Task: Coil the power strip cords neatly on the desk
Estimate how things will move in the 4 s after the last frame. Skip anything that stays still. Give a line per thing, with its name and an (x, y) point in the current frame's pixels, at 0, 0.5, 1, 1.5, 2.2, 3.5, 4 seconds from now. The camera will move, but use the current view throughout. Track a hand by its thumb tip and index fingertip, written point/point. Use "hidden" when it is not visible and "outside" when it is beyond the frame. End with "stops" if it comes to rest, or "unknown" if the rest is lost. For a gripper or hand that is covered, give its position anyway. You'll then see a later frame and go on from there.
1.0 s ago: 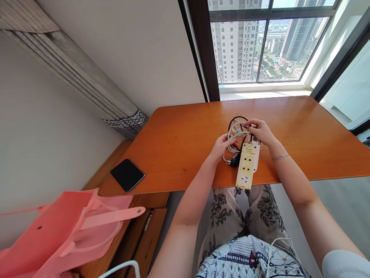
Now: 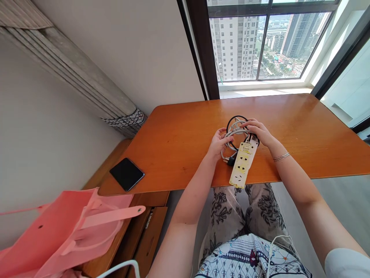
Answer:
yellow power strip with black cord: (243, 164) (242, 164) (239, 162) (238, 160) (240, 150) (208, 130) (169, 133)
white power strip with grey-white cord: (253, 151) (250, 155) (250, 154) (248, 153) (242, 144) (215, 127) (176, 129)
left hand: (234, 138)/(225, 131) (237, 136)/(230, 128) (236, 131)/(235, 128) (234, 128)/(235, 129) (220, 124)/(217, 127) (208, 132)/(200, 126) (171, 134)/(160, 129)
right hand: (244, 128)/(240, 128) (237, 134)/(242, 130) (242, 127)/(244, 118) (243, 125)/(242, 114) (233, 139)/(239, 131) (236, 133)/(242, 123) (233, 139)/(238, 128)

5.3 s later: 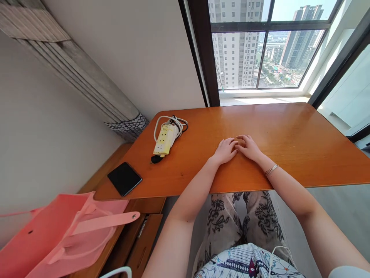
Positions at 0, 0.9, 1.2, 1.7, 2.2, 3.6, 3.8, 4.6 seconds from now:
yellow power strip with black cord: (164, 141) (164, 141) (164, 141) (164, 141) (164, 141) hidden (170, 138) (187, 138)
white power strip with grey-white cord: (173, 135) (173, 135) (173, 135) (173, 135) (173, 135) hidden (176, 133) (194, 134)
right hand: (236, 145)/(235, 138) (235, 152)/(234, 144) (235, 152)/(234, 144) (236, 152)/(234, 144) (235, 152)/(234, 144) (235, 154)/(234, 148) (236, 154)/(234, 148) (236, 151)/(235, 144)

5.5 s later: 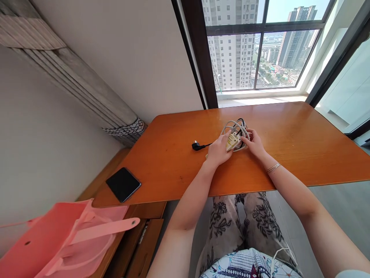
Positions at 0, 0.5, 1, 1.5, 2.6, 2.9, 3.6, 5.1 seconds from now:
yellow power strip with black cord: (227, 144) (224, 145) (225, 146) (226, 145) (222, 137) (224, 135) (229, 139) (252, 148)
white power strip with grey-white cord: (236, 144) (234, 145) (234, 146) (235, 146) (237, 143) (236, 143) (233, 144) (261, 148)
left hand: (230, 149)/(230, 131) (228, 148)/(229, 131) (231, 149)/(233, 133) (232, 148)/(232, 135) (230, 143)/(232, 135) (227, 141)/(227, 133) (219, 136)/(215, 130) (208, 132)/(206, 136)
right hand: (240, 137)/(244, 131) (243, 133)/(242, 134) (239, 139)/(238, 134) (240, 137)/(241, 137) (244, 138)/(243, 138) (244, 138)/(243, 138) (240, 139)/(240, 141) (262, 125)/(265, 128)

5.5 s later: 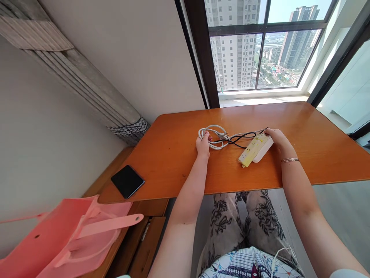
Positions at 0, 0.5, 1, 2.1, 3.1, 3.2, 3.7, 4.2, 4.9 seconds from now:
yellow power strip with black cord: (253, 150) (250, 154) (245, 156) stops
white power strip with grey-white cord: (263, 150) (265, 157) (262, 159) (266, 155) (265, 157) (265, 156) (265, 157) stops
left hand: (208, 131)/(208, 133) (208, 134)/(205, 132) (212, 138)/(213, 134) (200, 133)/(194, 131) (216, 146)/(217, 138) (214, 147)/(213, 137) (213, 143)/(211, 142) (214, 142)/(215, 139) (217, 141)/(218, 128)
right hand: (263, 132)/(265, 135) (263, 127)/(262, 125) (244, 147)/(245, 146) (275, 119)/(278, 115) (258, 132)/(260, 131) (259, 129)/(261, 128) (260, 127)/(260, 125) (256, 129)/(257, 123) (244, 136)/(242, 139)

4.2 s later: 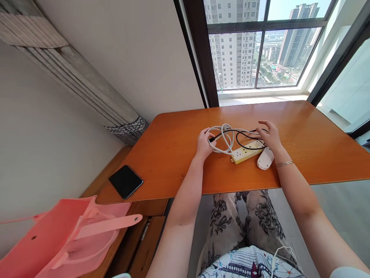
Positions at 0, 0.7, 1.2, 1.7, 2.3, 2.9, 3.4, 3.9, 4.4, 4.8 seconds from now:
yellow power strip with black cord: (247, 151) (246, 153) (246, 153) (241, 153) (241, 154) (245, 151) (236, 146) (225, 136) (236, 140) (242, 142)
white power strip with grey-white cord: (266, 158) (266, 161) (267, 163) (267, 158) (258, 163) stops
left hand: (214, 141)/(215, 139) (216, 141)/(217, 128) (206, 131)/(207, 134) (188, 132)/(188, 134) (187, 136)/(187, 131) (245, 164)/(244, 142) (232, 152)/(233, 135) (221, 140)/(221, 130) (234, 145)/(228, 138) (240, 153)/(232, 143)
right hand: (256, 128)/(257, 123) (244, 136)/(242, 138) (247, 139)/(248, 144) (253, 134)/(256, 139) (282, 113)/(276, 117) (266, 119)/(265, 117) (265, 120)/(268, 117) (268, 119)/(271, 116) (249, 129)/(247, 130) (242, 135)/(246, 131)

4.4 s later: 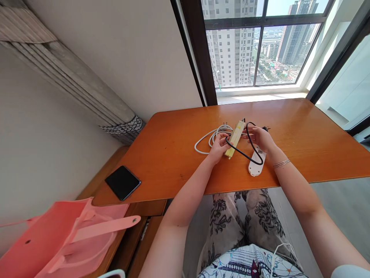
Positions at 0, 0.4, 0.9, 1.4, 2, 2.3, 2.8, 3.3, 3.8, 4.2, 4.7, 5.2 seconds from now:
yellow power strip with black cord: (235, 139) (241, 141) (247, 130) (240, 131) (216, 125) (208, 124) (216, 124) (216, 123) (213, 120) (215, 122) (214, 128) (211, 134)
white power strip with grey-white cord: (257, 161) (257, 161) (257, 161) (257, 161) (257, 161) (257, 161) (256, 164) (253, 162) (218, 174) (218, 157) stops
left hand: (233, 144)/(226, 137) (239, 152)/(231, 142) (234, 158)/(240, 145) (232, 141)/(231, 136) (197, 131)/(207, 129) (191, 130)/(202, 128) (198, 129)/(208, 128) (197, 129)/(209, 127) (194, 126)/(206, 125) (198, 127)/(208, 127) (203, 130)/(200, 130) (249, 143)/(248, 135)
right hand: (248, 128)/(246, 128) (241, 133)/(245, 129) (253, 122)/(251, 124) (245, 133)/(247, 127) (258, 131)/(258, 128) (260, 127)/(274, 116) (251, 172)/(249, 147) (255, 174)/(247, 157) (222, 182)/(211, 168) (241, 137)/(238, 131) (265, 121)/(260, 119) (256, 126)/(251, 120)

